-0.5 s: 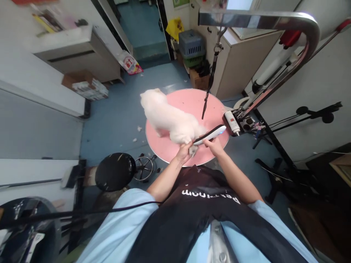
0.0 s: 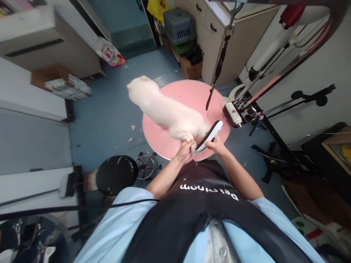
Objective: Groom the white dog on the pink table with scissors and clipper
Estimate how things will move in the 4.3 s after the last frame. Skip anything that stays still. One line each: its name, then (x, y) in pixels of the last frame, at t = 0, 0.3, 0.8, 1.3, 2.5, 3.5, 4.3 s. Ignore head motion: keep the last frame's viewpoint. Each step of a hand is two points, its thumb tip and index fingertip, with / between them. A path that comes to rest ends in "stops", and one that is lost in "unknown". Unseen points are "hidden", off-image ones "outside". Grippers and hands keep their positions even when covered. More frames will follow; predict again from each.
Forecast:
white and black electric clipper: (210, 136) (210, 137) (206, 146) (223, 149) (216, 152) hidden (215, 153)
left hand: (197, 138)/(197, 138) (196, 137)/(196, 139) (196, 136)/(195, 139) (197, 134)/(194, 135) (198, 131)/(196, 132) (194, 136)/(194, 136) (194, 137)/(195, 138)
right hand: (203, 141)/(205, 138) (199, 143)/(199, 140) (196, 152)/(197, 148) (213, 148)/(215, 147) (213, 147)/(212, 145) unknown

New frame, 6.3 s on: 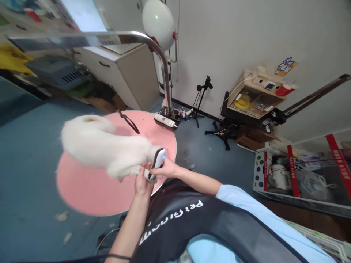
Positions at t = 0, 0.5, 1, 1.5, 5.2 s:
white and black electric clipper: (157, 163) (159, 164) (165, 159) (165, 167) (195, 173)
fluffy white dog: (107, 150) (113, 145) (114, 145) (113, 144) (109, 150)
right hand: (148, 173)/(152, 169) (151, 171)/(152, 169) (156, 168)/(158, 168) (157, 177)/(160, 166) (189, 174)/(194, 174)

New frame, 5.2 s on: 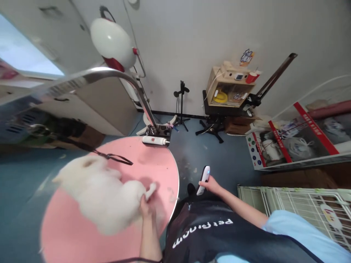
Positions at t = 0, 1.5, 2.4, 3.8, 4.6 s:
white and black electric clipper: (203, 180) (166, 246) (175, 224) (166, 251) (153, 250)
fluffy white dog: (104, 196) (99, 207) (99, 207) (94, 212) (86, 217)
left hand: (145, 192)/(150, 191) (150, 217)/(153, 214) (154, 213)/(153, 215) (150, 216)/(151, 214) (145, 218)/(147, 223)
right hand: (198, 183)/(203, 181) (153, 254)/(160, 236) (165, 232)/(172, 213) (154, 260)/(155, 242) outside/(141, 252)

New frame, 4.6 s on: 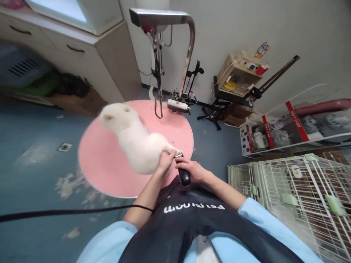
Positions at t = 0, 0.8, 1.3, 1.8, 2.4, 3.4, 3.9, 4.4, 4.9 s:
white and black electric clipper: (183, 170) (195, 171) (192, 172) (197, 168) (195, 158) (186, 171) (186, 172) (190, 174) (192, 171)
left hand: (177, 150)/(176, 156) (181, 148)/(178, 150) (180, 148)/(178, 149) (180, 147)/(178, 150) (179, 148)/(177, 150) (177, 150)/(176, 154) (177, 152)/(175, 158) (179, 155)/(178, 154) (178, 154)/(179, 154)
right hand: (181, 181)/(174, 170) (186, 174)/(191, 165) (183, 174)/(186, 165) (186, 174)/(194, 161) (189, 163)/(191, 154) (185, 177)/(177, 171) (181, 176)/(179, 172) (184, 176)/(183, 172) (189, 175)/(186, 170)

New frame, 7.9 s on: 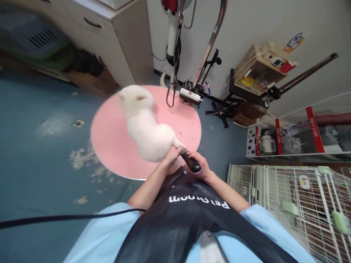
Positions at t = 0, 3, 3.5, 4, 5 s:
white and black electric clipper: (190, 161) (202, 168) (174, 192) (163, 183) (172, 182)
fluffy white dog: (144, 126) hidden hidden (145, 141) hidden
right hand: (185, 167)/(185, 159) (204, 163)/(202, 163) (176, 188)/(177, 186) (164, 185)/(165, 179) (169, 182)/(170, 179)

